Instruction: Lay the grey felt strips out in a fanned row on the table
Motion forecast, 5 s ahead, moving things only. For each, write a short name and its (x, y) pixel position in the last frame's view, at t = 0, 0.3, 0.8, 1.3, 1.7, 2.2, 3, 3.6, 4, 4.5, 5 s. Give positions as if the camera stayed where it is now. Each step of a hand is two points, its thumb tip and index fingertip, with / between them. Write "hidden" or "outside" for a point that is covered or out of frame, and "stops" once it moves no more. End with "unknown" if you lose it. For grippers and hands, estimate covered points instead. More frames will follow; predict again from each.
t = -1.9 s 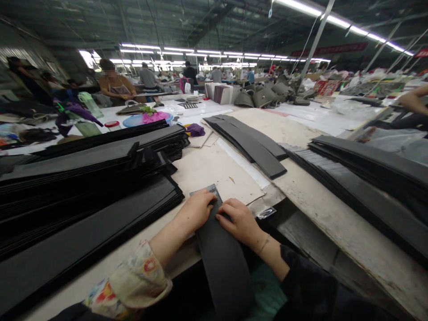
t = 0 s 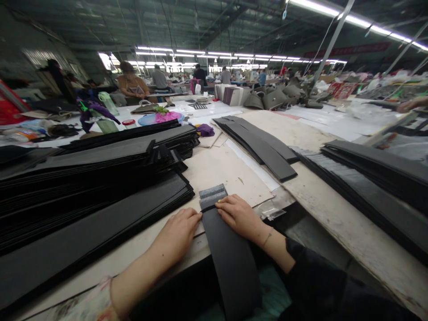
left hand: (199, 222)/(205, 220) (202, 201)/(204, 198) (212, 199)/(206, 201) (223, 200)/(223, 198) (219, 202)/(226, 197) (222, 205)/(227, 207) (211, 212)/(214, 202) (209, 214)/(216, 208) (202, 205)/(208, 200) (221, 195)/(221, 193) (219, 198)/(225, 193)
right hand: (220, 212)/(214, 207) (221, 211)/(215, 208) (223, 214)/(216, 210) (225, 215)/(218, 212) (225, 215)/(219, 211) (228, 213)/(225, 209) (219, 211)/(220, 197) (216, 212)/(218, 210) (219, 212)/(214, 205) (222, 210)/(217, 208) (224, 213)/(219, 210)

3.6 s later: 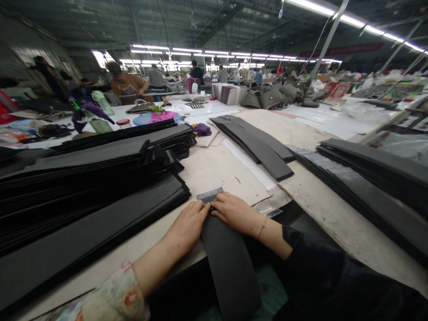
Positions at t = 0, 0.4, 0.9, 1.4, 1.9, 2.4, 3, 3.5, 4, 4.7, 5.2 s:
small bunch of grey felt strips: (229, 259) (229, 258) (228, 259) (229, 259) (230, 259) (230, 258) (228, 257) (229, 259) (231, 259) (218, 231) hidden
left hand: (205, 215)/(213, 209) (198, 206)/(204, 201) (217, 195)/(218, 193) (216, 198)/(222, 193) (218, 200)/(223, 200) (217, 200)/(221, 200) (204, 205)/(209, 200) (203, 207)/(207, 203) (212, 230)/(199, 210) unknown
right hand: (213, 213)/(214, 211) (215, 213)/(210, 206) (218, 211)/(213, 209) (220, 214)/(216, 211) (220, 212)/(216, 212) (219, 207)/(222, 186) (216, 204)/(211, 196) (217, 205)/(212, 201) (220, 194)/(217, 189) (241, 261)/(229, 243) outside

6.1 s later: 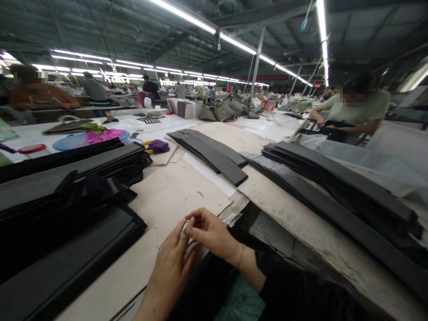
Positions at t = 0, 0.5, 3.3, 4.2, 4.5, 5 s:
fanned stack of grey felt strips: (321, 201) (321, 201) hidden (194, 274) (194, 275) (192, 281)
left hand: (196, 245)/(193, 219) (199, 247)/(194, 220) (199, 257)/(200, 229) (180, 239)/(150, 219) (182, 242)/(173, 219) (183, 242)/(180, 231)
right hand: (187, 231)/(188, 220) (192, 210)/(190, 222) unknown

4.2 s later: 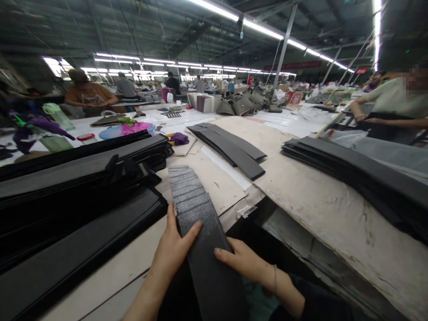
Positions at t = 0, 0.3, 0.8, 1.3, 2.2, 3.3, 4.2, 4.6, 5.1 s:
fanned stack of grey felt strips: (209, 250) (209, 251) (208, 254) (206, 256) (208, 258) (207, 258) (203, 260) (201, 256) (201, 256)
left hand: (197, 220)/(172, 201) (198, 223)/(191, 203) (199, 224)/(196, 214) (203, 217)/(207, 207) (203, 221)/(212, 213) (187, 227)/(191, 222) (190, 210)/(192, 207) (194, 205)/(192, 205) (198, 208)/(192, 209)
right hand: (215, 253)/(209, 249) (217, 249)/(223, 250) (205, 248)/(201, 238) (206, 247)/(201, 238) (210, 237)/(204, 231) (201, 227)/(191, 222) (190, 238)/(191, 223) stops

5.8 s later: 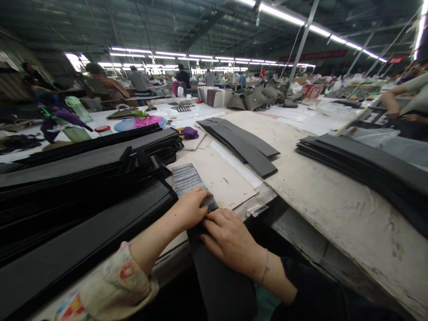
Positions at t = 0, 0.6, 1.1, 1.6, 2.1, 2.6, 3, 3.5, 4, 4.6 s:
left hand: (204, 206)/(211, 197) (208, 208)/(214, 204) (195, 213)/(201, 207) (192, 214)/(198, 211) (172, 224)/(187, 215) (184, 204)/(186, 207) (198, 189)/(197, 191) (201, 199)/(207, 192) (201, 198)/(209, 198) (198, 202)/(205, 199)
right hand: (203, 238)/(201, 228) (204, 237)/(204, 231) (203, 227)/(201, 220) (199, 224)/(197, 207) (198, 225)/(198, 209) (199, 224)/(198, 209) (198, 225)/(199, 208) (198, 224)/(200, 211) (199, 224)/(200, 211) (199, 215)/(203, 212)

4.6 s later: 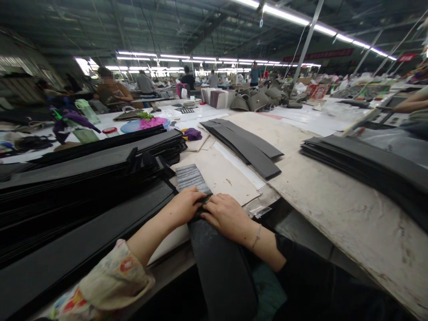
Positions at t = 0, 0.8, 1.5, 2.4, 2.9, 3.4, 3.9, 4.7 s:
fanned stack of grey felt strips: (217, 253) (217, 252) (218, 254) (193, 188) (209, 226) (215, 237) (216, 241) (217, 251)
thin bunch of grey felt strips: hidden hidden hidden (215, 266) (276, 237) (351, 201) stops
left hand: (201, 202)/(208, 199) (189, 209)/(199, 207) (200, 221)/(194, 200) (200, 220)/(193, 201) (199, 221)/(195, 208) (197, 219)/(194, 208) (200, 225)/(196, 211) (190, 224)/(193, 215)
right hand: (202, 215)/(206, 212) (199, 213)/(201, 206) (201, 211)/(199, 202) outside/(216, 309) unknown

